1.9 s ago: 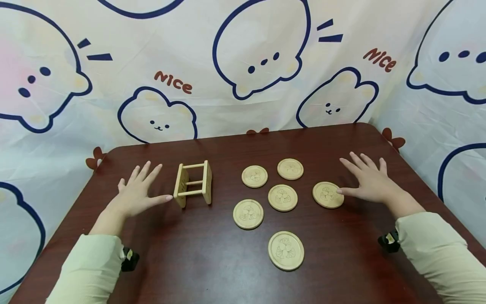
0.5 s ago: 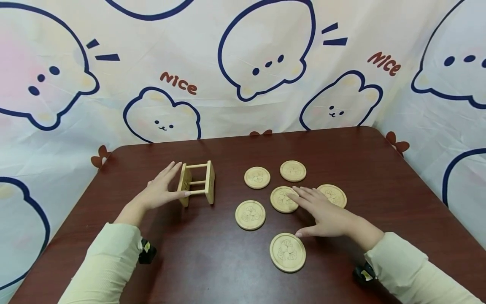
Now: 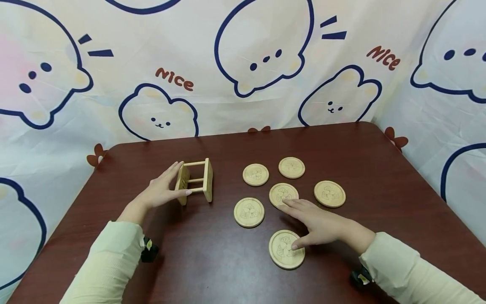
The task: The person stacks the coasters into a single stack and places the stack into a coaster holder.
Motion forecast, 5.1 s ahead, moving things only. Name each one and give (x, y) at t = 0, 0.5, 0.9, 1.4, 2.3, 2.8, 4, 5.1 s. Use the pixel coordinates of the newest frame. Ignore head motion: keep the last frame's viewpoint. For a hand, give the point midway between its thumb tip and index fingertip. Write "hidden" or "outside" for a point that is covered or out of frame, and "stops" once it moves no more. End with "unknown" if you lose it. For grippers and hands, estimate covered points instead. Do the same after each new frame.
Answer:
round wooden coaster: (287, 249) (287, 249) (287, 249) (286, 249) (296, 240) (306, 230) stops
right hand: (280, 227) (278, 243) (278, 250) (280, 248) (289, 240) (300, 230) (283, 216) (247, 210)

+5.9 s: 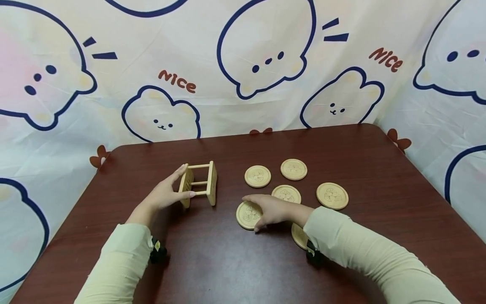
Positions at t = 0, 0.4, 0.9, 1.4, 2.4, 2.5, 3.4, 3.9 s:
round wooden coaster: (251, 215) (251, 214) (252, 217) (254, 213) (284, 215) (287, 216) (308, 227) (312, 231)
right hand: (243, 214) (244, 214) (245, 215) (247, 212) (277, 212) (280, 213) (302, 224) (306, 231)

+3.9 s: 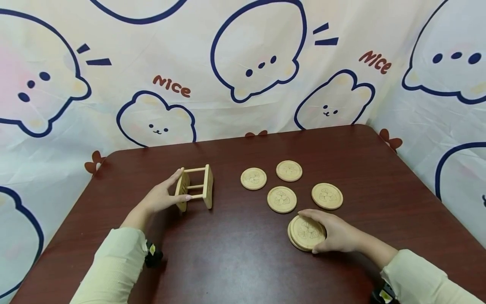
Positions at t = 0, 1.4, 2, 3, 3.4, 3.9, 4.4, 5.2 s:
round wooden coaster: (282, 199) (282, 199) (282, 199) (282, 199) (281, 198) (282, 199) (283, 197) (295, 192)
right hand: (301, 231) (297, 224) (293, 205) (278, 196) (276, 197) (277, 198) (279, 196) (291, 191)

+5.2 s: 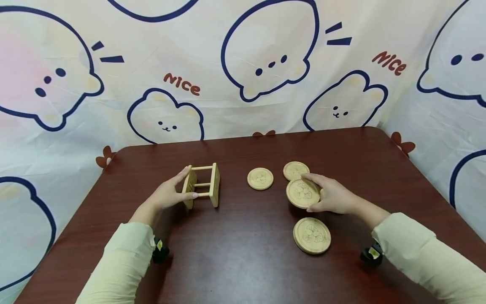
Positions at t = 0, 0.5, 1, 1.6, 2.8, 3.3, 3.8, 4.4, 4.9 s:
round wooden coaster: (303, 193) (309, 207) (313, 221) (315, 231) stops
right hand: (299, 192) (305, 207) (310, 221) (311, 230) (310, 231) (311, 218) (302, 194) (283, 177) (273, 168)

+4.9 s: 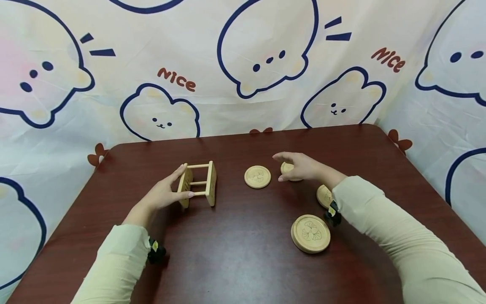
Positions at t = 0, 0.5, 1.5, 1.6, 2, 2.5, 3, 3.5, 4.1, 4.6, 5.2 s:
round wooden coaster: (257, 177) (257, 177) (257, 176) (258, 177) (259, 175) (259, 170) (268, 173) (283, 189) (299, 203) (307, 215) (314, 225)
right hand: (271, 167) (261, 166) (251, 176) (251, 175) (252, 173) (253, 169) (263, 171) (276, 187) (292, 201) (300, 213) (307, 224)

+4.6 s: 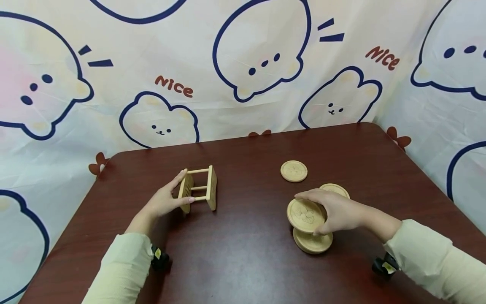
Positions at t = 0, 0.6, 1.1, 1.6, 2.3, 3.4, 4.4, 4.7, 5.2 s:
round wooden coaster: (307, 215) (315, 226) (314, 230) stops
right hand: (300, 213) (308, 225) (308, 229) (308, 232) (306, 216) (295, 181) (287, 168) stops

